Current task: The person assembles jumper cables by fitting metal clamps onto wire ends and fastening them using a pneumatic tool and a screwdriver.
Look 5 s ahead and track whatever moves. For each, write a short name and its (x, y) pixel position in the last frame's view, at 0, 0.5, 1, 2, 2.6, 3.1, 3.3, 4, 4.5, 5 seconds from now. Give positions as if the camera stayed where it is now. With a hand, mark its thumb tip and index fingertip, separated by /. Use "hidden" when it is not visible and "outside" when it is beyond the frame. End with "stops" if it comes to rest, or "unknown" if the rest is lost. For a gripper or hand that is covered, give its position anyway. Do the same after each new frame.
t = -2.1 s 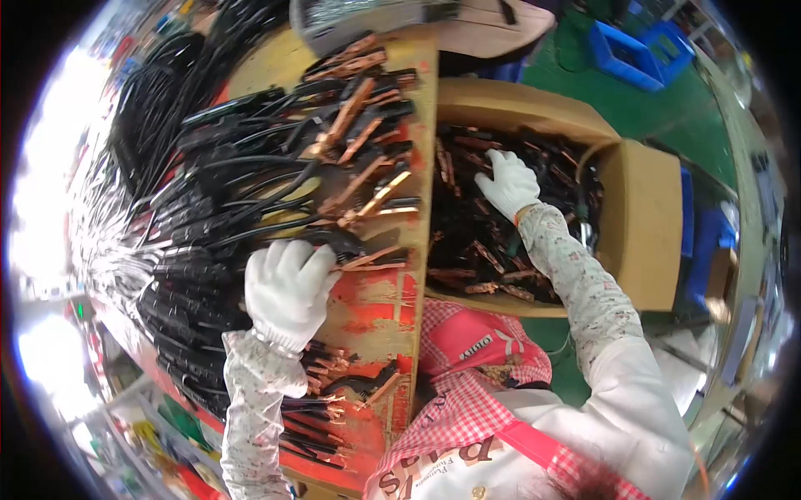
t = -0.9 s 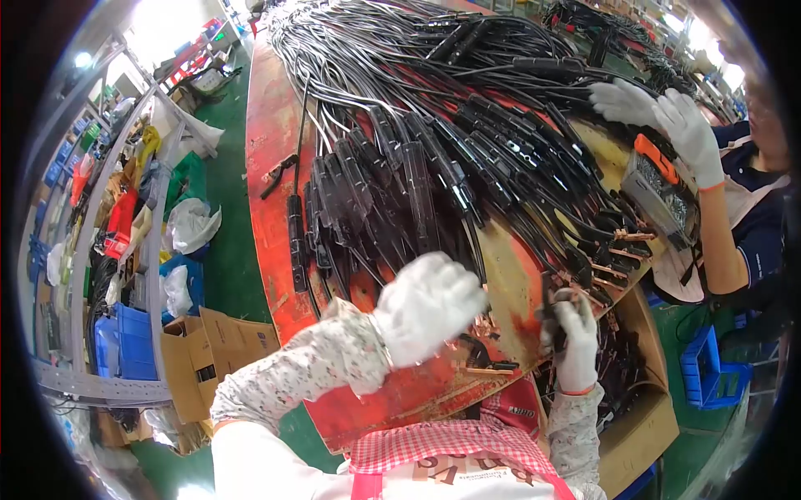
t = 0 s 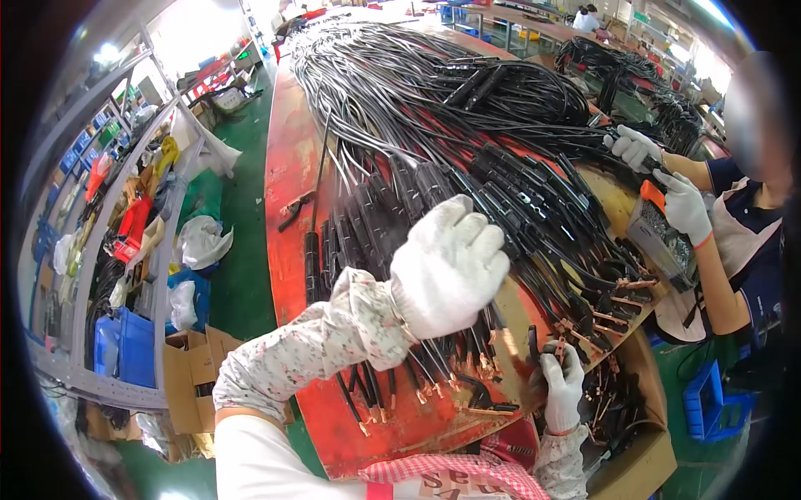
copper clamp with black lever: (554, 349) (553, 351) (553, 353) (547, 355) (548, 357) (548, 361) (560, 359) (583, 363) (554, 357) (542, 355)
black cable with handle sleeve: hidden hidden hidden (516, 300) (516, 300) (501, 272) (544, 318) (517, 286) (564, 270) (553, 270)
left hand: (474, 285)/(485, 267) (404, 223)/(412, 210) (444, 267)/(470, 258) (429, 230)/(447, 220) (467, 316)/(464, 309) (482, 316)/(470, 307) (485, 303)/(500, 294) (499, 337)/(515, 327) (528, 338)/(549, 334) (532, 345)/(531, 344)
right hand: (550, 355)/(548, 348) (546, 359)/(546, 350) (544, 360)/(545, 350) (541, 363)/(545, 349) (538, 363)/(543, 351) (534, 368)/(543, 352) (550, 364)/(553, 350) (574, 366)/(574, 354) (542, 367)/(563, 348) (534, 365)/(551, 342)

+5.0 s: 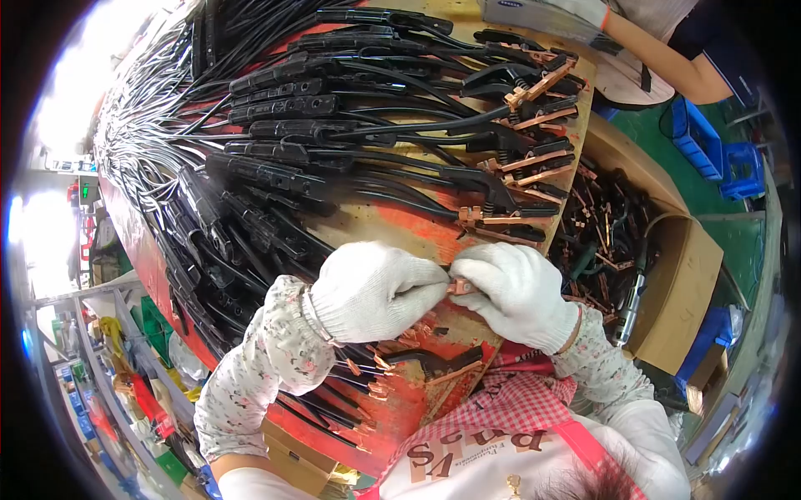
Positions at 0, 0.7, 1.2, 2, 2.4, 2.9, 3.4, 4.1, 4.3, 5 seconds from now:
copper clamp with black lever: (461, 286) (447, 277) (486, 275) (478, 266) (466, 267) (469, 267) (468, 265) (504, 227) (499, 241) (497, 250)
black cable with handle sleeve: (318, 249) (319, 242) (320, 258) (335, 266) (330, 261) (327, 258) (324, 255) (372, 219) (380, 220) (386, 242)
silver pneumatic screwdriver: (633, 297) (633, 297) (640, 288) (673, 231) (643, 254) (612, 302) (622, 291) (645, 277) (646, 281) (639, 301)
left hand: (432, 294)/(435, 285) (411, 292)/(416, 277) (443, 301)/(439, 260) (449, 284)/(446, 261) (451, 281)/(432, 271) (442, 284)/(440, 263) (452, 282)/(434, 271) (463, 252)/(469, 229) (458, 251)/(470, 237) (422, 349)/(428, 333)
right hand: (462, 299)/(459, 266) (447, 287)/(452, 269) (583, 267)/(606, 237) (651, 212)/(618, 178) (556, 249)/(558, 177) (505, 299)/(529, 239) (528, 291)/(539, 235) (629, 293)/(632, 293) (640, 284)/(663, 272) (600, 234)/(596, 235)

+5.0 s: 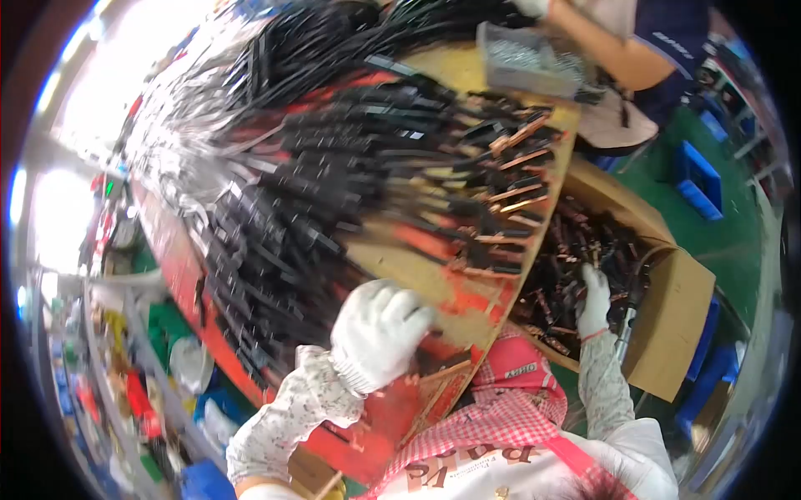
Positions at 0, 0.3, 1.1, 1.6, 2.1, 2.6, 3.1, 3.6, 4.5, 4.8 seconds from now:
copper clamp with black lever: hidden (562, 286) (480, 251) (486, 271) (487, 271) (478, 286) (439, 292) (437, 304) (433, 303) (431, 308)
black cable with handle sleeve: hidden (347, 260) (339, 275) (356, 285) (329, 280) (328, 283) (334, 273) (332, 277) stops
left hand: (419, 333)/(425, 317) (405, 301)/(411, 292) (423, 299)/(422, 293) (435, 310)/(436, 298) (421, 312)/(431, 270) (426, 299)/(433, 281) (416, 294)/(419, 293) (417, 306)/(418, 309) (413, 308)/(415, 315) (414, 310)/(413, 319)
right hand: (587, 266)/(584, 269) (545, 299)/(575, 250) (474, 262)/(475, 250) (470, 279)/(479, 264) (472, 278)/(479, 266) (470, 300)/(476, 276) (436, 307)/(438, 280) (437, 317)/(438, 289) (436, 313)/(432, 292) (440, 313)/(433, 296)

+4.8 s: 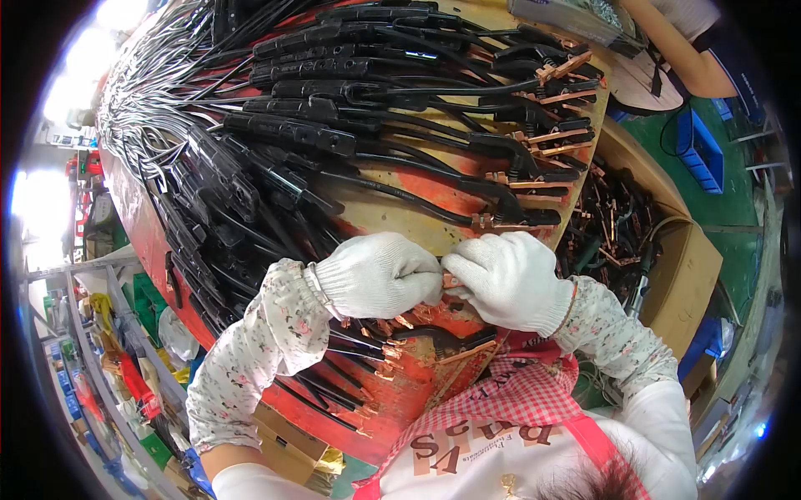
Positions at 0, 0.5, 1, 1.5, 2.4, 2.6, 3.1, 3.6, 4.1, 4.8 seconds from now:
copper clamp with black lever: (452, 281) (455, 270) (481, 267) (475, 277) (480, 275) (472, 276) (534, 290) (480, 303) (475, 270) (460, 276)
black cable with handle sleeve: (320, 250) (322, 250) (336, 255) (343, 253) (344, 253) (344, 251) (312, 248) (323, 235) (325, 238) (325, 243)
left hand: (434, 287)/(429, 296) (435, 278)/(429, 287) (444, 291)/(448, 252) (444, 291)/(416, 279) (443, 291)/(414, 279) (443, 290)/(414, 279) (428, 265)/(441, 237) (437, 270)/(438, 258) (449, 272)/(450, 265) (441, 283)/(434, 284)
right hand: (462, 287)/(455, 266) (455, 283)/(454, 257) (469, 281)/(474, 254) (486, 282)/(472, 259) (485, 281)/(470, 256) (479, 284)/(464, 258) (563, 238)/(516, 245) (470, 268)/(469, 271) (474, 291)/(478, 255) (464, 290)/(467, 254)

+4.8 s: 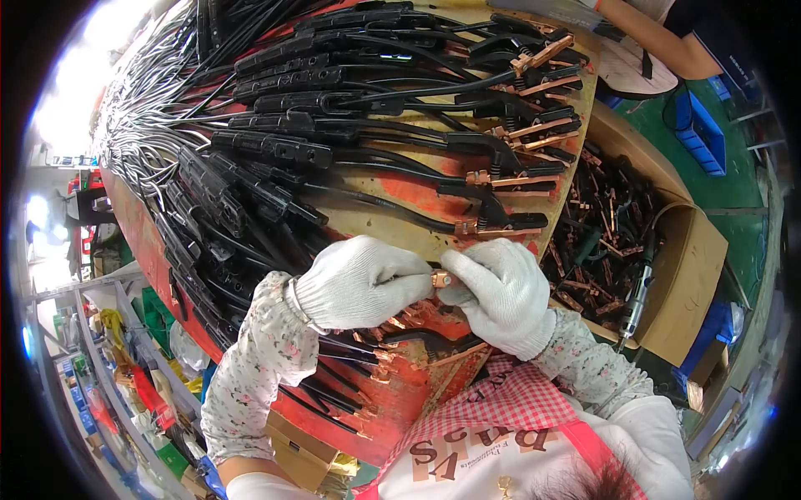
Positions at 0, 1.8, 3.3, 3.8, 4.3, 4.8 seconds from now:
silver pneumatic screwdriver: (641, 287) hidden (633, 254) (651, 292) (647, 293) (664, 245)
copper clamp with black lever: (444, 279) (469, 268) (442, 260) (444, 261) (447, 257) (466, 257)
black cable with handle sleeve: (308, 254) (321, 245) (322, 254) (328, 254) (326, 254) (316, 253)
left hand: (424, 288)/(419, 288) (433, 289)/(428, 254) (426, 277)/(414, 259) (426, 279)/(415, 260) (426, 274)/(410, 262) (428, 262)/(419, 248)

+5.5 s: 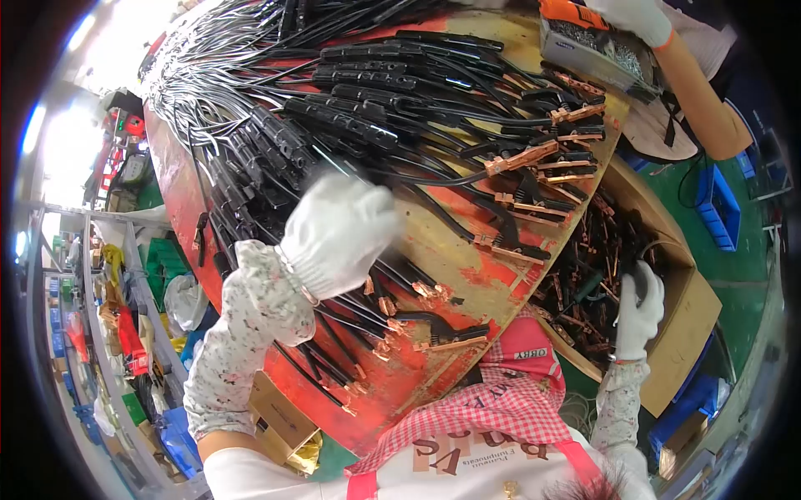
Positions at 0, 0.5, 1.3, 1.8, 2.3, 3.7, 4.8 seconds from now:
silver pneumatic screwdriver: (638, 287) (626, 317) stops
black cable with handle sleeve: hidden (339, 230) (371, 201) (381, 197) (350, 201) (355, 220) (356, 222)
copper clamp with black lever: hidden hidden hidden hidden (610, 261) (471, 257) (454, 242)
left hand: (382, 237)/(396, 220) (334, 286)/(334, 273) (428, 261)/(430, 253) (439, 254)/(439, 244) (440, 246)/(446, 239) (445, 264)/(446, 257) (443, 260)/(447, 247)
right hand: (625, 282)/(637, 266) (350, 227)/(374, 222) (538, 282)/(542, 278) (567, 193)/(583, 181) (629, 261)/(616, 262) (473, 265)/(472, 252) (442, 249)/(448, 254)

